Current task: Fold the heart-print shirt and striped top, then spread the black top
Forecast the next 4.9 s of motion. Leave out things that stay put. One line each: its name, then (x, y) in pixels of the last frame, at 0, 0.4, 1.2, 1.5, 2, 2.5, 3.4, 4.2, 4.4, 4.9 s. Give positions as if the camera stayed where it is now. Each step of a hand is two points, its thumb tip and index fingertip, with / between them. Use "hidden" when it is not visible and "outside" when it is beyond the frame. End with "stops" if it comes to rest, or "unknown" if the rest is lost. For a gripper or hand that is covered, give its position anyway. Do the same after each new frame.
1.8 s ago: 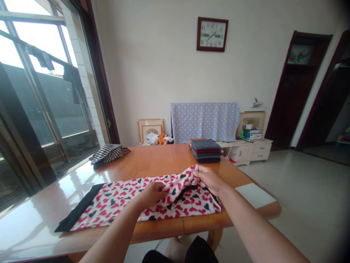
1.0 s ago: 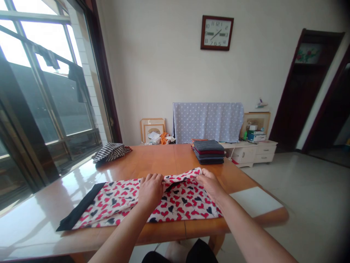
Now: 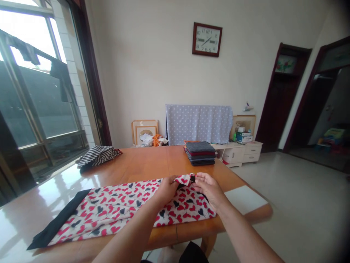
left hand: (182, 182)/(185, 181) (174, 166)/(175, 169) (173, 165)/(178, 165) (176, 167)/(179, 168) (174, 170)/(179, 172) (184, 203)/(191, 190) (132, 218)/(132, 215) (122, 200)/(125, 199) (123, 205)/(125, 204) (122, 223)/(126, 222)
right hand: (196, 181)/(196, 176) (184, 187)/(182, 187) (165, 186)/(164, 182) (168, 181)/(166, 180) (179, 183)/(175, 180) (198, 183)/(195, 186) (200, 201)/(196, 201) (190, 170)/(187, 168) (192, 177)/(190, 176) (208, 211)/(203, 208)

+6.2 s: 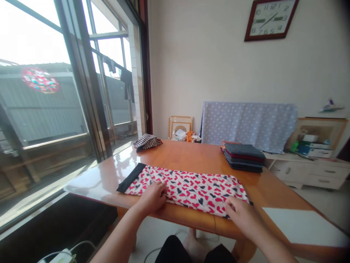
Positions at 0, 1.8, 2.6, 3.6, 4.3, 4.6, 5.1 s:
heart-print shirt with black trim: (179, 188) (180, 190) (178, 188) (173, 186) (171, 185) (172, 184) (177, 187)
left hand: (161, 197)/(164, 196) (144, 165)/(141, 166) (136, 166)/(134, 170) (130, 177)/(122, 184) (128, 171)/(126, 174) (127, 178)/(124, 179) (141, 177)/(141, 179)

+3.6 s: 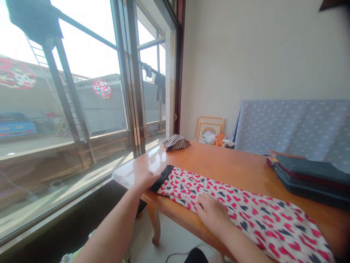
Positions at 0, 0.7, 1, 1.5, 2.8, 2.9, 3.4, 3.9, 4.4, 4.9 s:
heart-print shirt with black trim: (211, 199) (208, 196) (209, 195) (216, 201) (215, 198) (215, 199) (218, 199) stops
left hand: (162, 176)/(156, 181) (161, 169)/(159, 172) (159, 175)/(157, 176) (173, 178)/(173, 179) (176, 181)/(173, 179) (177, 181)/(173, 178) (178, 178)/(173, 177) (218, 190)/(214, 182) (223, 197)/(216, 185) (223, 197)/(217, 186)
right hand: (201, 204)/(200, 209) (199, 203)/(197, 208) (202, 205)/(199, 209) (208, 210)/(205, 214) (217, 210)/(212, 210) (220, 209)/(217, 213) (248, 210)/(248, 196) (264, 215)/(261, 202) (274, 208)/(267, 200) (285, 211)/(276, 203)

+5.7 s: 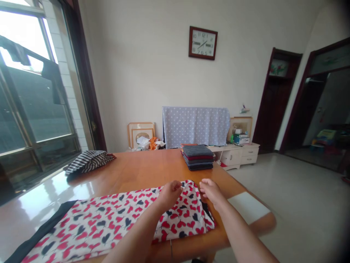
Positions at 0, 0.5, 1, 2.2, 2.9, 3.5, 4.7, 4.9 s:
heart-print shirt with black trim: (125, 218) (133, 211) (133, 210) (135, 209) (134, 210) (133, 211) stops
left hand: (183, 189)/(183, 190) (187, 188)/(185, 185) (175, 186)/(175, 187) (174, 181)/(177, 187) (178, 182)/(177, 187) unknown
right hand: (200, 183)/(200, 180) (187, 183)/(187, 174) (193, 179)/(191, 176) (191, 178)/(191, 182) (193, 178)/(192, 178) (185, 207)/(185, 207) (187, 205)/(188, 208) (184, 213)/(184, 210)

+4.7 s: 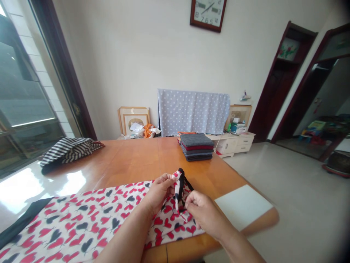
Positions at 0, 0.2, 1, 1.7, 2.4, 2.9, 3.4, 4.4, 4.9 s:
heart-print shirt with black trim: (114, 218) (112, 219) (102, 228) (101, 228) (103, 228) (103, 228) (100, 229) (101, 236) (110, 233)
left hand: (177, 178)/(175, 182) (177, 179)/(175, 181) (175, 202)/(171, 203) (160, 199)/(157, 200) (145, 204)/(144, 203) (142, 210)/(145, 208) (136, 227)/(142, 220) (128, 259)/(134, 255) outside
right hand: (185, 206)/(187, 209) (181, 215)/(181, 211) (191, 210)/(183, 187) (190, 184)/(186, 183) (189, 186)/(182, 179) (190, 185)/(187, 183) (206, 219)/(197, 212) (209, 228)/(198, 218) (190, 231)/(188, 235)

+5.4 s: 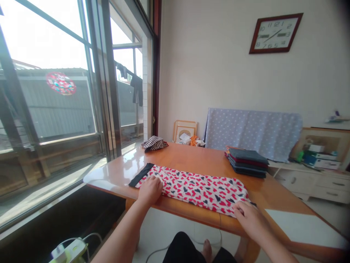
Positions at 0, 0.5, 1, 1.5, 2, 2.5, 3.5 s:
heart-print shirt with black trim: (187, 188) (186, 187) (186, 187) (185, 185) (183, 183) (188, 176) (188, 176)
left hand: (161, 184)/(159, 187) (154, 170)/(154, 173) (153, 169)/(154, 168) (146, 165)/(147, 165) (150, 164)/(147, 166) (156, 160)/(155, 161) (207, 189)/(206, 181)
right hand: (237, 209)/(236, 214) (234, 196)/(233, 200) (223, 180)/(221, 177) (225, 186)/(227, 182) (225, 186)/(227, 181) (225, 185)/(226, 180) (252, 185)/(253, 194)

